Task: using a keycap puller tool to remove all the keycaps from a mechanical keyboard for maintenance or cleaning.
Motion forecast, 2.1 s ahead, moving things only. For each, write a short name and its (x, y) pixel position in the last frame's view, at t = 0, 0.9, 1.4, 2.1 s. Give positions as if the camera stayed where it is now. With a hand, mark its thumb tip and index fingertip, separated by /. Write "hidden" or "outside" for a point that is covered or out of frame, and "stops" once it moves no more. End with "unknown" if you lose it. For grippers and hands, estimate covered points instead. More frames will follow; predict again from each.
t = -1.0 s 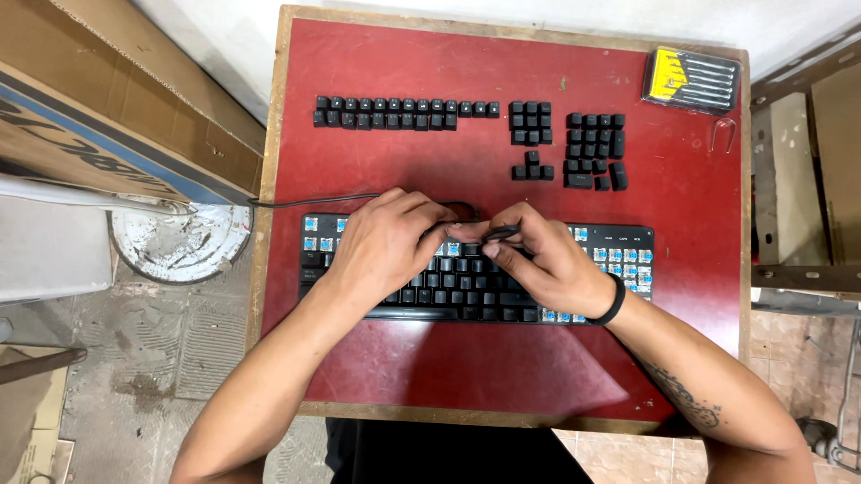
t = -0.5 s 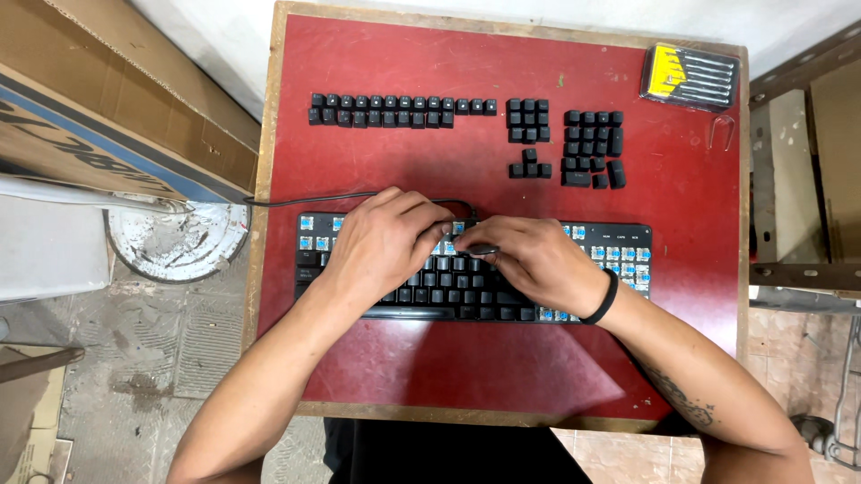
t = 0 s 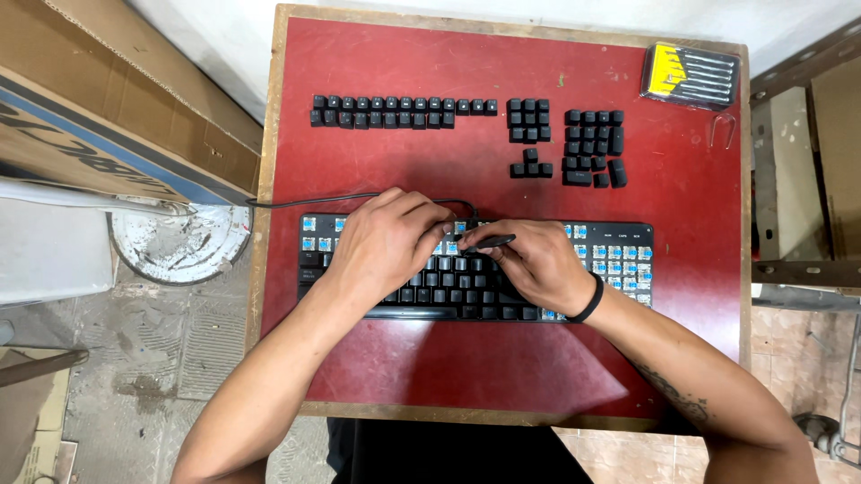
black keycap puller: (491, 242) (524, 178) (516, 199) (538, 184)
left hand: (442, 224)/(445, 220) (477, 246)/(485, 236) (474, 245)/(475, 238) (484, 223)/(474, 232)
right hand: (480, 240)/(469, 239) (507, 206)/(494, 202) (499, 214)/(486, 207) (516, 198)/(505, 189)

